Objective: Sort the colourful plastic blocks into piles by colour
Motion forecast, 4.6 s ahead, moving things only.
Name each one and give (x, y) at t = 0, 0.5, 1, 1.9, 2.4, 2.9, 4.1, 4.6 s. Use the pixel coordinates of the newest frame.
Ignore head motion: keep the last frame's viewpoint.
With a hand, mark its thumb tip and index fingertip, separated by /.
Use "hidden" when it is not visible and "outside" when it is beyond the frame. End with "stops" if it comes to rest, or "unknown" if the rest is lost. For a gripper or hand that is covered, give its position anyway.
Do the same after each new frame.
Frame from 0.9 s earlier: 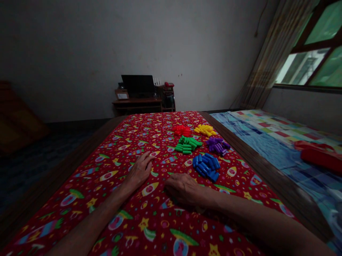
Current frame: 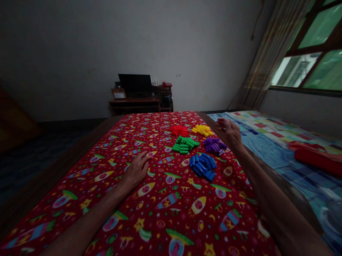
bunch of yellow blocks: (203, 130) (203, 130) (201, 129) (181, 133) (150, 152) (156, 154) (112, 156) (116, 169)
bunch of red blocks: (180, 131) (180, 131) (180, 131) (171, 136) (144, 158) (144, 151) hidden hidden
bunch of green blocks: (184, 145) (184, 145) (184, 145) (184, 145) (181, 150) (177, 155) (128, 138) (123, 151)
bunch of purple blocks: (215, 146) (209, 146) (210, 148) (196, 150) (194, 149) (191, 147) (129, 144) (136, 142)
bunch of blue blocks: (203, 166) (203, 166) (203, 166) (203, 166) (203, 168) (204, 169) (151, 157) (141, 161)
left hand: (147, 162)/(152, 159) (147, 162)/(151, 160) (145, 164)/(150, 160) (168, 128)/(171, 129) (130, 137)/(133, 136) (143, 163)/(147, 150) (140, 161)/(144, 156) (118, 177)/(118, 158)
right hand: (223, 121)/(214, 121) (216, 132)/(209, 134) (210, 117)/(202, 123) (174, 118)/(166, 123) unknown

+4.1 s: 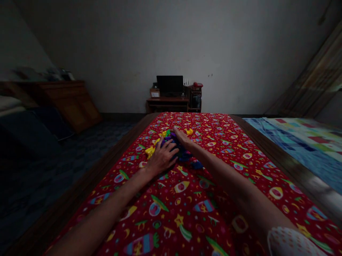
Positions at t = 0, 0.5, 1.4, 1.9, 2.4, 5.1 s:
bunch of yellow blocks: (153, 148) (154, 160) (165, 159) (158, 165) (158, 172) (155, 174)
bunch of red blocks: hidden hidden hidden (152, 148) (156, 151) (154, 158)
bunch of green blocks: (168, 134) (164, 145) (151, 135) (159, 140) (153, 153) (140, 167)
bunch of purple blocks: (168, 140) (175, 139) (178, 135) (175, 137) (175, 131) (185, 156)
bunch of blue blocks: (185, 155) (177, 157) (168, 146) (173, 151) (171, 156) (175, 170)
left hand: (177, 158)/(180, 153) (158, 168)/(159, 151) (165, 151)/(161, 138) (150, 129)/(154, 128) (157, 130)/(162, 130) (170, 130)/(173, 136)
right hand: (172, 127)/(167, 132) (221, 171)/(218, 158) (157, 126)/(156, 128) (183, 126)/(183, 132) (160, 129)/(156, 131) (162, 141)/(163, 148)

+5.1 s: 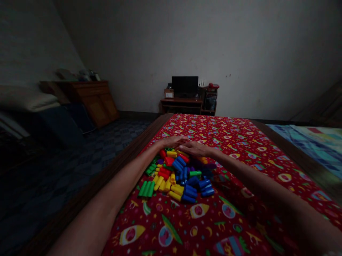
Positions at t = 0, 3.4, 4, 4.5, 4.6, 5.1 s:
bunch of yellow blocks: (167, 183) (199, 159) stops
bunch of red blocks: (168, 165) (230, 158) (234, 156) (218, 154) stops
bunch of green blocks: (152, 174) (220, 145) stops
bunch of purple blocks: (202, 166) (240, 151) (249, 168) stops
bunch of blue blocks: (190, 181) (229, 173) (223, 168) (217, 175) stops
yellow plastic block: hidden hidden (249, 163) (263, 154) (264, 151) (269, 145)
left hand: (186, 135)/(189, 140) (256, 213)/(269, 201) (225, 161)/(228, 155) (183, 143)/(185, 144) stops
right hand: (178, 148)/(177, 154) (255, 150)/(242, 144) (247, 169)/(241, 163) (260, 157)/(263, 153) (263, 154)/(265, 150) (266, 142)/(267, 138)

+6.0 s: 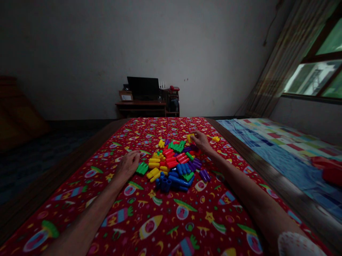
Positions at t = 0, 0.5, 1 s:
yellow plastic block: (190, 137) (218, 134) (213, 129)
right hand: (191, 137)/(189, 135) (219, 136)/(220, 133) (212, 132)/(212, 136)

